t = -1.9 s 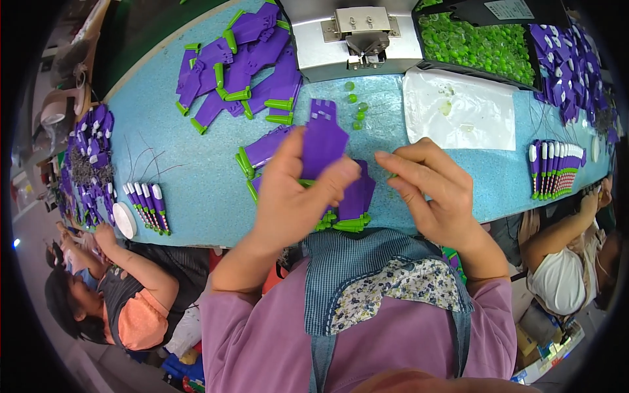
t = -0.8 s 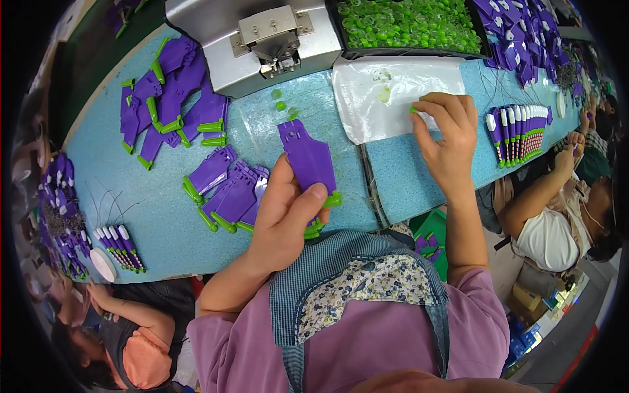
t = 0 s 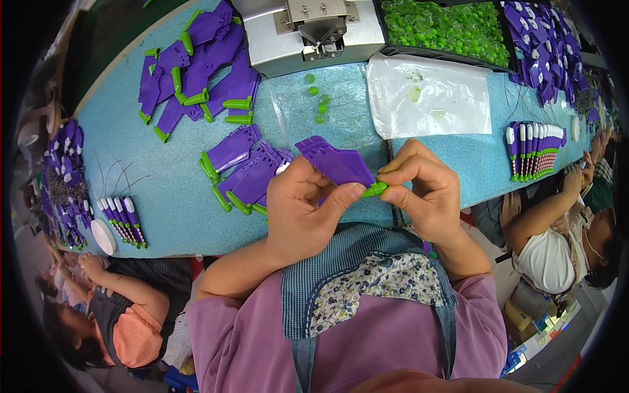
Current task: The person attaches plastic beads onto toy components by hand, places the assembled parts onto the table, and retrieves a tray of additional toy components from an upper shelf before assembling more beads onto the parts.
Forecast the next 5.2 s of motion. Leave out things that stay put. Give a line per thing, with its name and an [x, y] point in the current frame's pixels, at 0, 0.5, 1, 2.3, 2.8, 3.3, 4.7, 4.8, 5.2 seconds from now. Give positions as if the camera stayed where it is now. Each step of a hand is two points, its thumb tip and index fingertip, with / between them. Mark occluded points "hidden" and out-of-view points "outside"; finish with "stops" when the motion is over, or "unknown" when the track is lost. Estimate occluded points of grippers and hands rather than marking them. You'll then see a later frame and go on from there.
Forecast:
purple toy fin with green tube: [339, 167] [281, 184] [311, 190] hidden hidden hidden hidden hidden hidden
purple toy fin with green tube: [241, 83] [241, 83] [241, 69] [334, 149] [343, 159] [340, 170] hidden hidden hidden
purple toy fin with green tube: hidden hidden hidden [241, 92] [241, 92] [241, 92] [314, 155] [316, 156] [333, 149]
small green plastic bead: [322, 109] [322, 109] hidden [443, 116] [420, 161] [384, 188] hidden hidden hidden
small green plastic bead: [324, 100] [324, 100] [324, 100] [324, 100] [324, 100] [324, 100] [358, 181] [357, 183] [380, 173]
left hand: [356, 188]/[350, 166] [262, 199]/[255, 182] [251, 86]/[224, 74] [337, 163]/[345, 152] [364, 184]/[356, 157] [359, 191]/[349, 167] [348, 182]/[336, 162] [348, 183]/[337, 163] [350, 171]/[353, 159]
right hand: [377, 196]/[383, 184] [335, 128]/[330, 120] [347, 128]/[342, 122] [443, 126]/[448, 117] [415, 170]/[419, 155] [380, 200]/[388, 186] [359, 187]/[358, 166] [358, 189]/[357, 168] [379, 180]/[387, 162]

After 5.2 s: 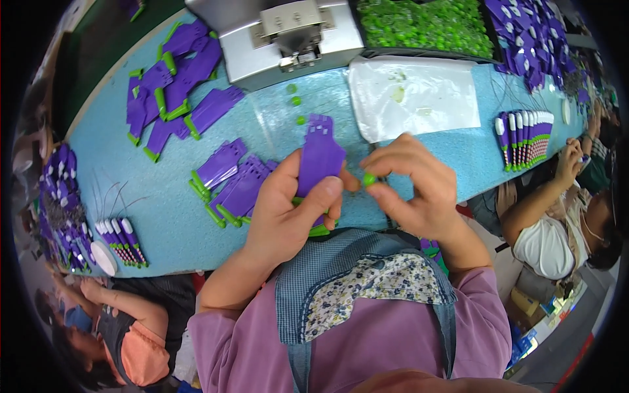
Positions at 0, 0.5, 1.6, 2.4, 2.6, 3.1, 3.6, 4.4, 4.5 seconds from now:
purple toy fin with green tube: [319, 159] [321, 160] [267, 185] hidden hidden hidden hidden hidden hidden
purple toy fin with green tube: [212, 109] [212, 109] [212, 109] [194, 101] [280, 142] [325, 154] [339, 152] [339, 171] [334, 172]
small green plastic bead: [370, 179] [426, 112] hidden hidden hidden hidden hidden hidden hidden
small green plastic bead: [301, 120] [301, 120] [301, 120] [348, 147] [349, 170] [356, 191] [428, 110] [381, 184] [376, 186]
left hand: [339, 179]/[341, 166] [333, 187]/[337, 161] [272, 207]/[255, 180] [193, 113]/[187, 104] [261, 154]/[270, 149] [348, 189]/[341, 165] [337, 181]/[342, 168] [351, 193]/[340, 171] [347, 193]/[336, 173]
right hand: [370, 185]/[375, 167] [431, 120]/[436, 110] [339, 143]/[339, 131] [356, 148]/[351, 136] [353, 177]/[354, 156] [359, 196]/[362, 178] [433, 117]/[436, 108] [378, 193]/[385, 182] [373, 196]/[380, 185]

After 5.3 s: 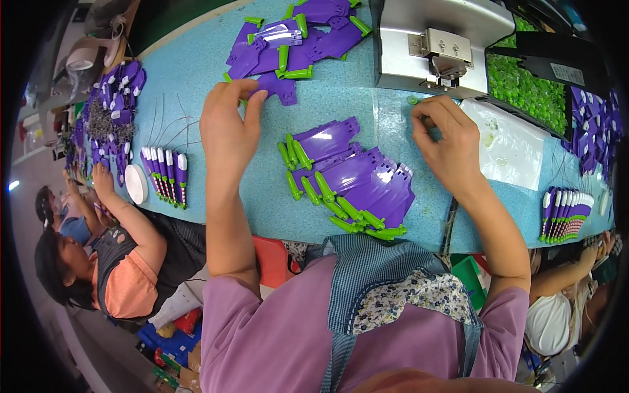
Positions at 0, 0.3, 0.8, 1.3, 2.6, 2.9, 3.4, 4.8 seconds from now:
purple toy fin with green tube: [261, 86] [250, 91] [397, 164] [428, 168] [424, 185] [338, 138] [339, 146] [339, 146]
purple toy fin with green tube: [243, 65] [243, 65] [243, 65] [243, 65] [243, 65] [243, 65] [242, 64] [427, 168]
small green plastic bead: [436, 135] [445, 144] [430, 198] [458, 200] [445, 216] hidden hidden hidden
small green plastic bead: [413, 100] [413, 100] [413, 100] [413, 100] [413, 100] [413, 100] hidden [481, 182]
left hand: [261, 93]/[257, 89] [246, 110]/[229, 113] [418, 199]/[412, 170] [433, 189]/[435, 178] [429, 208]/[430, 189] [317, 141]/[319, 135] [240, 83]/[236, 73] [431, 184]/[435, 176]
right hand: [420, 120]/[417, 112] [444, 147]/[445, 137] [423, 205]/[435, 190] [451, 206]/[465, 192] [437, 223]/[447, 215] [448, 153]/[451, 145] [421, 119]/[418, 109] [476, 190]/[488, 179]

